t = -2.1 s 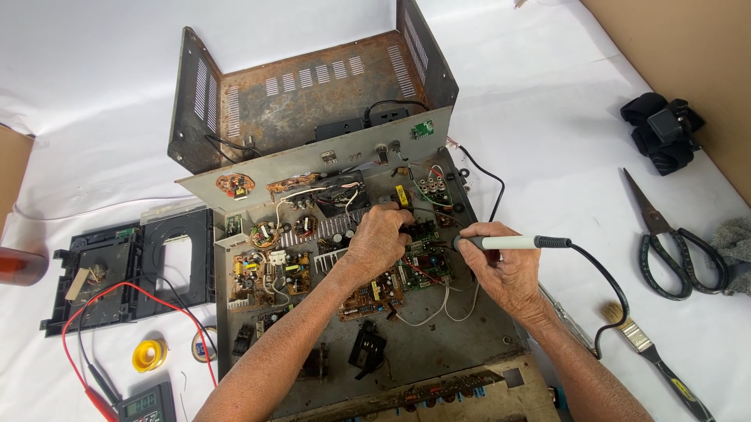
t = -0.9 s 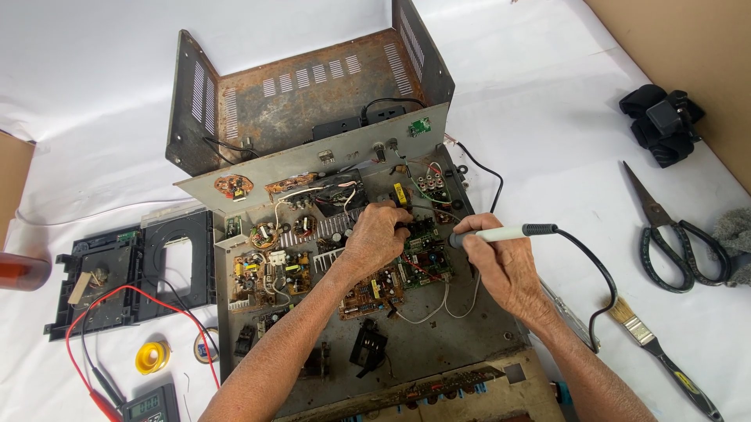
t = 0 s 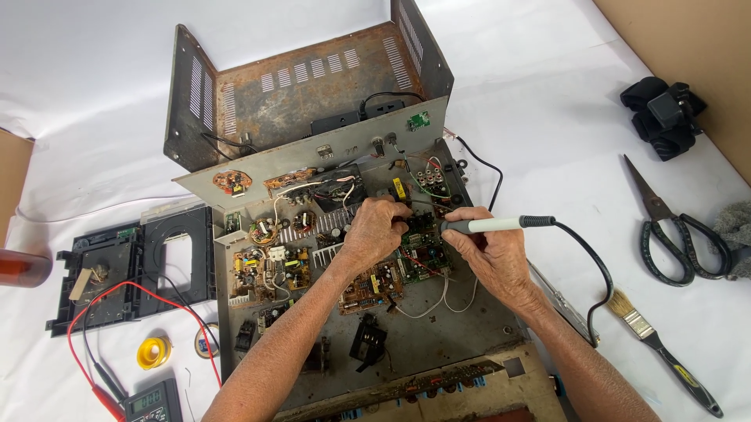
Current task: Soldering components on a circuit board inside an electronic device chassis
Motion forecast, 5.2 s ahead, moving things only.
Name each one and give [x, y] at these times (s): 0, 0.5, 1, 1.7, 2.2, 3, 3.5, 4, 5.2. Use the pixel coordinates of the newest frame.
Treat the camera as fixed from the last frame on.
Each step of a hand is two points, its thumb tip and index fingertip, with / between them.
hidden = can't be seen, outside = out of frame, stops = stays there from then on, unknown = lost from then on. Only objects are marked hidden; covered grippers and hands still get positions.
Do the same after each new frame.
white and gray soldering iron: [485, 225] [472, 229] [479, 227] [501, 228] [500, 232] [475, 263] [473, 265] [473, 268] [488, 271]
right hand: [459, 222]/[449, 212] [434, 252]/[445, 218] [443, 235]/[450, 220] [461, 233]/[466, 222] [461, 236]/[466, 227] [445, 252]/[446, 242] [441, 257]/[437, 247] [435, 256]/[432, 244] [443, 256]/[444, 243]

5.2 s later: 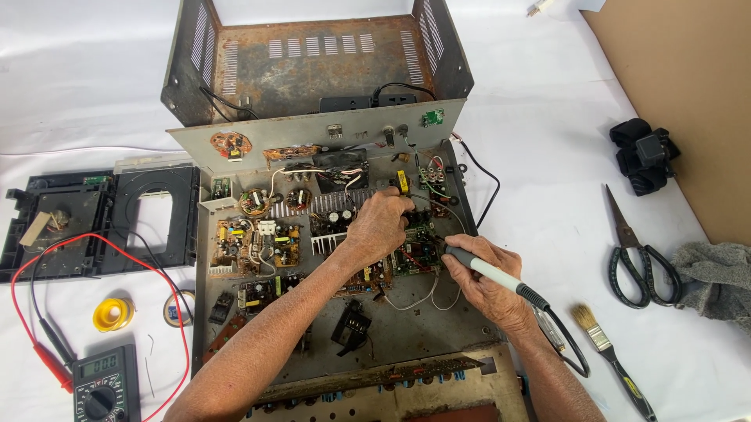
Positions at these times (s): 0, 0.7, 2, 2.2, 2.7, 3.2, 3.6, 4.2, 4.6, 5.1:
white and gray soldering iron: [487, 271] [479, 266] [489, 261] [492, 260] [497, 257] [509, 258] [508, 261] [510, 259] [499, 262] [522, 274]
left hand: [411, 217]/[414, 206] [410, 219]/[414, 204] [402, 224]/[414, 207] [400, 223]/[414, 207] [403, 220]/[413, 204] [403, 225]/[417, 210] [397, 229]/[410, 219] [404, 225]/[405, 229] [410, 223]/[408, 222] [414, 220]/[411, 215]
right hand: [445, 252]/[448, 238] [439, 251]/[441, 236] [450, 246]/[452, 232] [452, 248]/[453, 235] [456, 246]/[457, 234] [462, 247]/[464, 237] [459, 254]/[461, 243] [464, 252]/[465, 241] [453, 250]/[455, 240] [471, 244]/[466, 250]

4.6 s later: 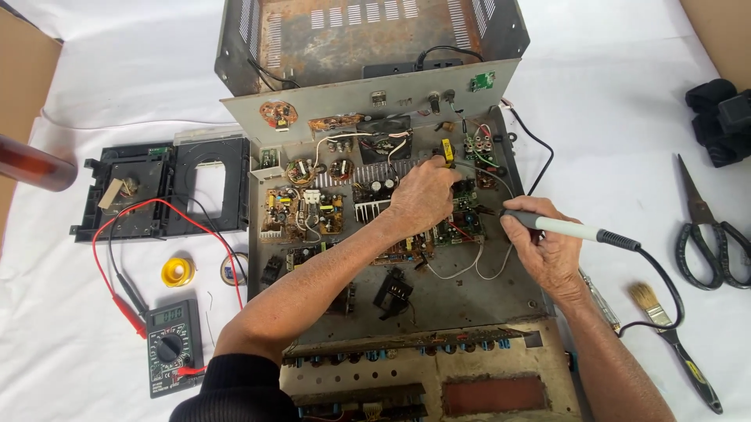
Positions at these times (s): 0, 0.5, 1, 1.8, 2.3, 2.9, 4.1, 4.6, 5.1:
white and gray soldering iron: [555, 226] [581, 239] [555, 234] [562, 227] [573, 232] [586, 230] [573, 224] [560, 224] [563, 219]
left hand: [457, 188]/[455, 189] [462, 186]/[458, 181] [462, 199]/[462, 178] [454, 216]/[443, 212] [453, 211]/[450, 205] [453, 214]/[449, 205] [448, 191]/[453, 179] [441, 191]/[453, 179] [444, 190]/[461, 174]
right hand: [505, 214]/[507, 203] [524, 209]/[518, 215] [507, 206]/[510, 196] [507, 211]/[515, 203] [514, 208]/[520, 201] [525, 205]/[529, 203] [515, 208]/[523, 197] [504, 210]/[521, 193] [510, 206]/[518, 192]

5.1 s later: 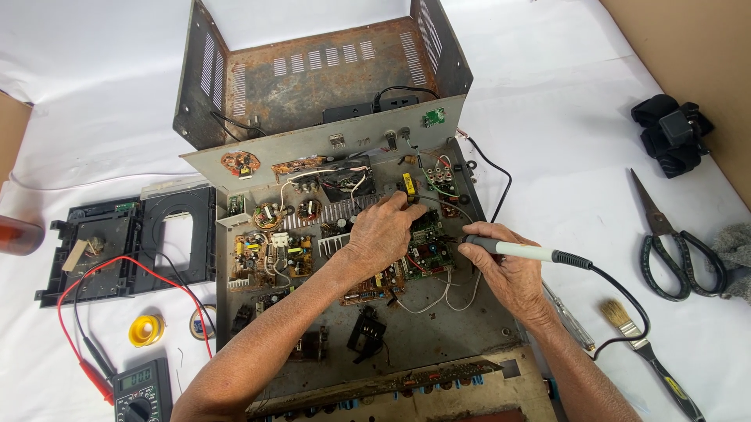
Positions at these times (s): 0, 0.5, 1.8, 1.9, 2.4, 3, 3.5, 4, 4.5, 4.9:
white and gray soldering iron: [514, 250] [508, 246] [523, 243] [517, 245] [513, 245] [503, 249] [495, 255] [491, 261] [503, 254] [493, 253]
right hand: [463, 241]/[470, 226] [453, 249]/[467, 226] [464, 239]/[468, 223] [464, 237]/[468, 219] [462, 239]/[463, 222] [459, 240]/[463, 220] [452, 245]/[454, 225] [452, 246]/[450, 226] [459, 242]/[463, 224] [455, 243]/[461, 221]

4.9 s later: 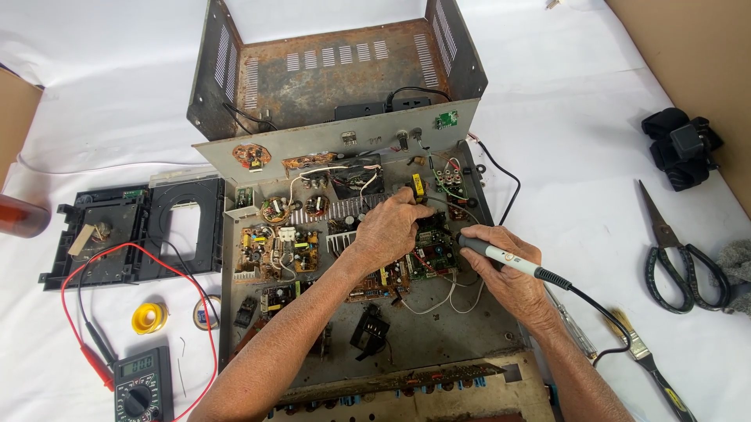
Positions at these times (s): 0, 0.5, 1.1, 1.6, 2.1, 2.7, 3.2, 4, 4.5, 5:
white and gray soldering iron: [502, 257] [504, 257] [503, 256] [499, 254] [475, 272] [490, 247] [497, 249] [500, 253] stops
right hand: [464, 245]/[471, 223] [464, 248]/[472, 228] [466, 250]/[473, 228] [467, 246]/[471, 225] [456, 260]/[456, 240] [455, 242]/[463, 221] [465, 241]/[471, 225] stops

